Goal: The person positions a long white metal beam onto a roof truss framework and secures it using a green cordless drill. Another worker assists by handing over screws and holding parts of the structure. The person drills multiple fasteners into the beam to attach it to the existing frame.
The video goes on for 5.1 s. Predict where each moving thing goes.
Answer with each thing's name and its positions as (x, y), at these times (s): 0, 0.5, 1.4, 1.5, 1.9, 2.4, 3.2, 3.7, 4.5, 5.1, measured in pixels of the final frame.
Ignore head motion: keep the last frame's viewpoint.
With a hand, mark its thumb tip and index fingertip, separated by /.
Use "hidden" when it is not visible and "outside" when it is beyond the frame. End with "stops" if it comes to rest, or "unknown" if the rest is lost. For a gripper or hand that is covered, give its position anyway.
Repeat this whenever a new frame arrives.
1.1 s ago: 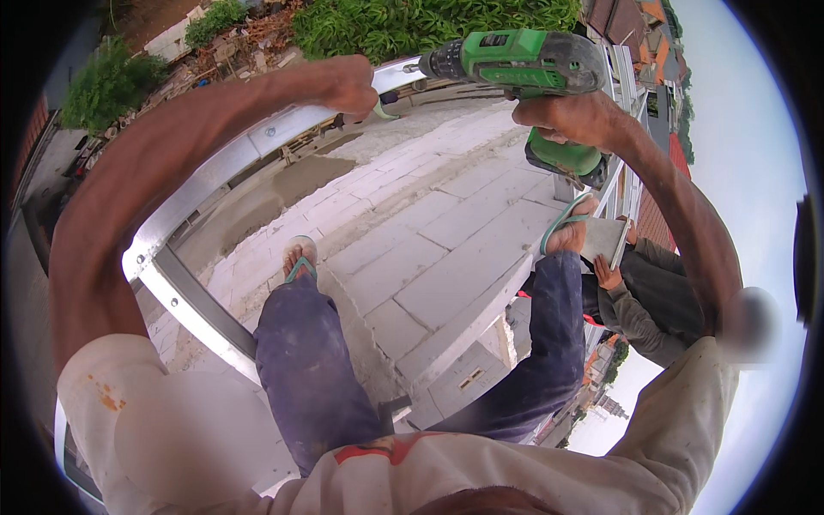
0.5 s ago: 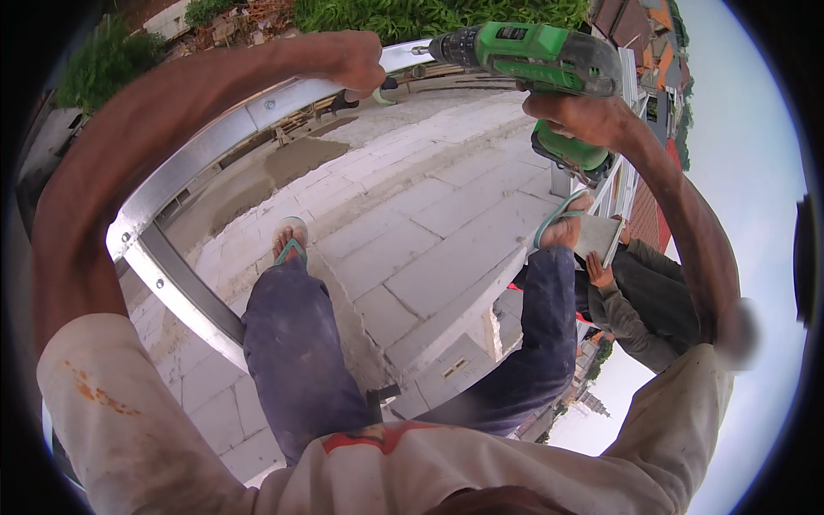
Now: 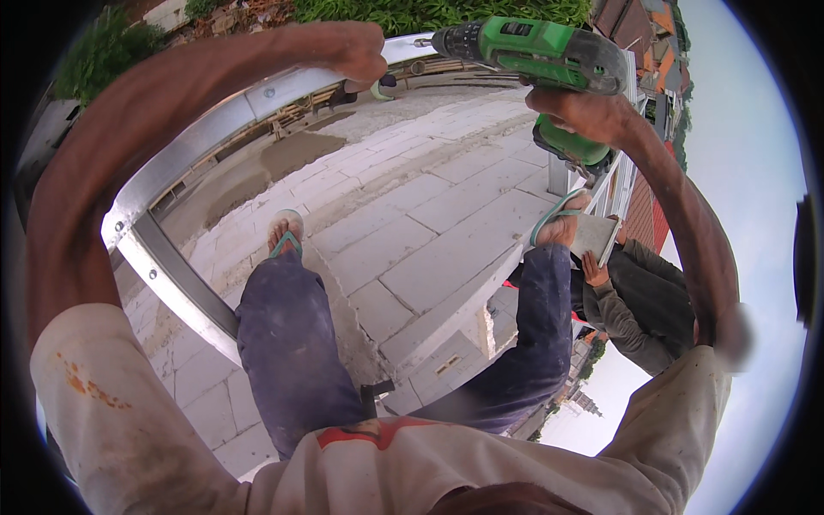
green cordless drill: (551, 71) (548, 71) (549, 67) (548, 66) (549, 57) (546, 72) (537, 78) (553, 61) (545, 81) (491, 249)
left hand: (354, 78)/(354, 82) (353, 78)/(351, 82) (356, 70)/(347, 66) (354, 69)/(344, 66) (346, 74)/(339, 74) (348, 80)/(341, 76) (350, 74)/(347, 75) (355, 70)/(345, 69) (353, 75)/(341, 70) (341, 74)/(332, 66)
right hand: (541, 109)/(530, 87) (533, 99)/(525, 74) (532, 97)/(524, 69) (537, 99)/(519, 72) (522, 93)/(520, 84) (516, 97)/(518, 86) (515, 100)/(512, 76) (530, 98)/(525, 86) (515, 105)/(514, 92) (463, 265)/(460, 245)

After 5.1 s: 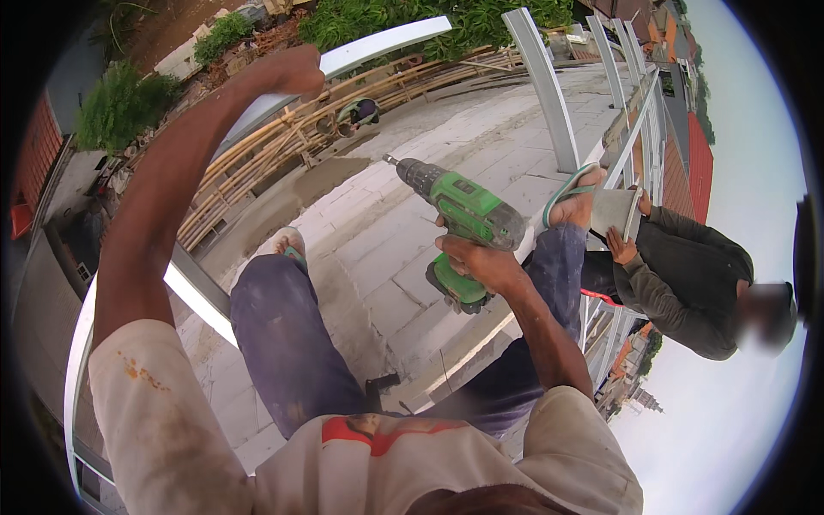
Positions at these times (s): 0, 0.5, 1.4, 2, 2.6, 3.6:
green cordless drill: (470, 225) (563, 326) (590, 339) (590, 338) (589, 342) (603, 336)
left hand: (306, 93)/(302, 88) (303, 74)/(289, 63) (313, 73)/(284, 56) (312, 71)/(283, 51) (305, 70)/(282, 51) (313, 71)/(290, 55)
right hand: (441, 244)/(440, 226) (548, 314)/(551, 300) (596, 328)/(597, 324) (598, 329)/(598, 325) (597, 330)/(598, 324) (605, 321)/(607, 311)

